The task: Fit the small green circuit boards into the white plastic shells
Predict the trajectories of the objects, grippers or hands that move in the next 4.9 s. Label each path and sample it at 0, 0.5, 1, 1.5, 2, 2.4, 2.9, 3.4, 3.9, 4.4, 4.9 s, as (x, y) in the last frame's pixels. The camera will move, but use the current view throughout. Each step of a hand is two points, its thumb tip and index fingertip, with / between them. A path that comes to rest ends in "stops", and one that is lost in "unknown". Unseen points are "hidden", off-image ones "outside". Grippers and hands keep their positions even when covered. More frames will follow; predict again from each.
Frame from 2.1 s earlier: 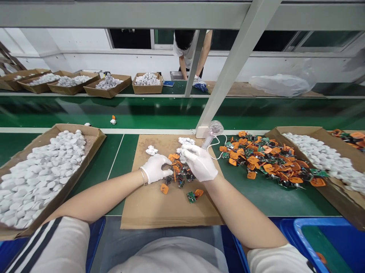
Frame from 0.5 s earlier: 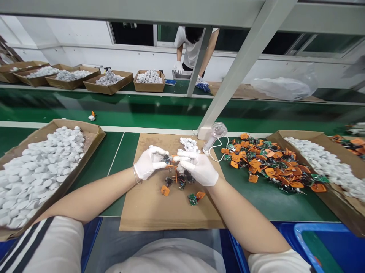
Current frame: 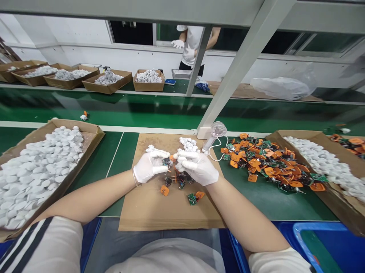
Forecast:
green circuit board with orange plug: (167, 162) (169, 167) (170, 168) (171, 174) (169, 174) (170, 173) (168, 173) (167, 173) (170, 174) (176, 176) (178, 178)
white plastic shell: (180, 165) (177, 166) (176, 168) (175, 173) (173, 173) (173, 172) (173, 172) (171, 172) (171, 176) (171, 180) (171, 183)
left hand: (169, 168)/(167, 157) (171, 172)/(169, 162) (173, 171)/(173, 163) (174, 180)/(175, 171) (174, 179)/(174, 166) (172, 175)/(173, 167) (172, 177)/(172, 167) (173, 176)/(171, 169) (173, 178)/(171, 169) (174, 181)/(174, 178) (173, 183)/(171, 184)
right hand: (180, 162)/(177, 153) (174, 167)/(175, 164) (173, 166)/(176, 168) (173, 177)/(174, 168) (171, 178)/(172, 168) (170, 176)/(172, 167) (169, 178)/(168, 172) (169, 173)/(169, 165) (171, 175)/(168, 164) (167, 184)/(169, 182) (168, 189)/(170, 182)

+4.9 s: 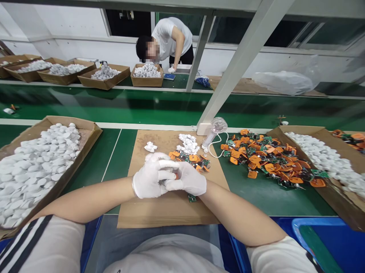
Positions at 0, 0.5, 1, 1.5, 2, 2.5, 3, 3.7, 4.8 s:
green circuit board with orange plug: (177, 175) (179, 173) (178, 188) (179, 182) (178, 177) (179, 176) (180, 182) (176, 179) (177, 181)
left hand: (172, 180)/(170, 181) (175, 179)/(170, 172) (177, 198)/(179, 173) (178, 190)/(181, 162) (169, 184)/(179, 162) (169, 183)/(176, 162) (173, 183)/(177, 163) (173, 189)/(171, 183) (174, 181)/(178, 162)
right hand: (167, 187)/(168, 179) (171, 178)/(170, 174) (175, 187)/(176, 179) (172, 180)/(182, 173) (171, 178)/(182, 173) (171, 178)/(182, 175) (172, 174)/(176, 172) (168, 189)/(166, 184) (171, 176)/(172, 173)

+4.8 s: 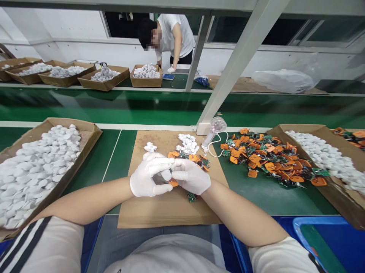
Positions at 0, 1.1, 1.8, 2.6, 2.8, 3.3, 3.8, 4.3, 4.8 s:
green circuit board with orange plug: (173, 180) (119, 114) stops
white plastic shell: (167, 175) (112, 112) stops
green circuit board with orange plug: hidden (165, 184) (165, 184) (165, 184) (165, 184) (165, 184) (166, 182) (162, 162) (165, 164)
white plastic shell: hidden (150, 147) (166, 166) (176, 156) (171, 163) (171, 165) (181, 160) (177, 166) (175, 173)
left hand: (173, 181)/(177, 162) (154, 136)/(147, 127) (165, 166)/(166, 163) (161, 157)/(162, 146) (168, 164)/(170, 160) (165, 164)/(170, 160) (168, 175)/(166, 175) (162, 153)/(161, 154) (166, 163)/(164, 155)
right hand: (170, 176)/(171, 173) (182, 148)/(179, 147) unknown

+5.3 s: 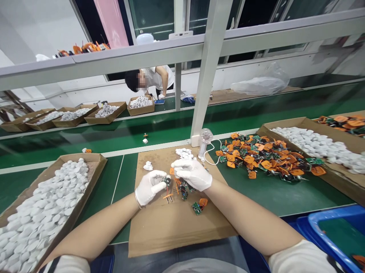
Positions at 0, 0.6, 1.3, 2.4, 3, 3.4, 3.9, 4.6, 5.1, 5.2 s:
green circuit board with orange plug: (168, 186) (169, 187) (166, 183) (169, 189) (173, 190) (168, 190) (169, 192) (170, 193) (172, 189) (174, 188)
white plastic shell: (178, 173) (177, 183) (177, 181) (172, 185) (170, 185) (169, 185) (170, 186) (170, 186) (171, 192) (171, 192)
left hand: (166, 182)/(164, 176) (168, 185)/(165, 178) (167, 183)/(162, 175) (171, 188)/(167, 182) (173, 188)/(167, 181) (170, 186)/(166, 179) (170, 187)/(167, 182) (171, 187)/(166, 182) (171, 194)/(174, 186) (173, 195)/(175, 188)
right hand: (175, 174)/(173, 167) (173, 173)/(168, 169) (172, 181)/(173, 179) (169, 187)/(173, 178) (168, 189)/(173, 179) (168, 186)/(167, 177) (168, 192)/(166, 183) (166, 193)/(164, 183) (169, 198)/(171, 192) (170, 198)/(171, 195)

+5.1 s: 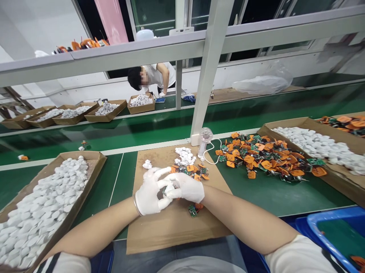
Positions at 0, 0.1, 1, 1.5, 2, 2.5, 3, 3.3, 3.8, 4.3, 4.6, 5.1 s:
green circuit board with orange plug: (170, 188) (173, 187) (170, 189) (172, 205) (170, 196) (171, 203) (168, 194) (167, 192) (167, 192) (171, 192) (169, 194) (171, 192)
white plastic shell: (169, 190) (169, 191) (167, 192) (165, 196) (163, 190) (164, 195) (163, 188) stops
left hand: (170, 193)/(172, 185) (172, 193)/(174, 187) (171, 190)/(168, 185) (175, 207)/(175, 185) (171, 200)/(172, 175) (170, 201)/(175, 185) (164, 194)/(167, 177) (162, 189)/(168, 174) (162, 190)/(167, 174) (171, 190)/(170, 170) (169, 186)/(166, 175) (170, 193)/(172, 178)
right hand: (167, 197)/(169, 191) (168, 197)/(170, 194) (163, 196)/(166, 193) (171, 199)/(166, 187) (169, 195)/(169, 187) (166, 199)/(170, 194) (165, 194)/(173, 185) (162, 195)/(173, 187) (164, 191)/(174, 184) (168, 183)/(172, 183) (167, 184)/(170, 183) (166, 186)/(166, 185)

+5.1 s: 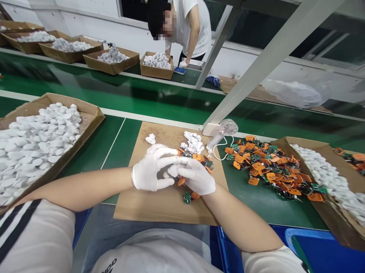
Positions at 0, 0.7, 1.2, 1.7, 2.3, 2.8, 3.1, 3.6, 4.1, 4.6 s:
green circuit board with orange plug: (180, 178) (173, 176) (177, 177) (175, 178) (174, 176) (184, 145) (158, 111) (154, 107) stops
white plastic shell: (173, 171) (164, 180) (168, 182) (168, 171) (168, 174) (172, 142) (152, 110) (146, 107) stops
white plastic shell: hidden hidden hidden hidden hidden hidden (149, 138) (149, 138) (155, 141) (168, 157)
left hand: (172, 175)/(180, 162) (171, 184)/(166, 182) (171, 182)/(169, 183) (172, 175)/(174, 167) (176, 175)/(177, 169) (165, 138)/(167, 134) (154, 109)/(152, 107) (154, 128)/(148, 120) (164, 147)/(161, 138) (172, 168)/(170, 153)
right hand: (176, 171)/(172, 167) (165, 189)/(169, 182) (162, 188)/(166, 184) (173, 174)/(168, 167) (167, 177)/(167, 167) (196, 143)/(200, 137) (193, 145)/(196, 142) (199, 143)/(193, 138) (199, 144)/(194, 143) (176, 160)/(173, 154)

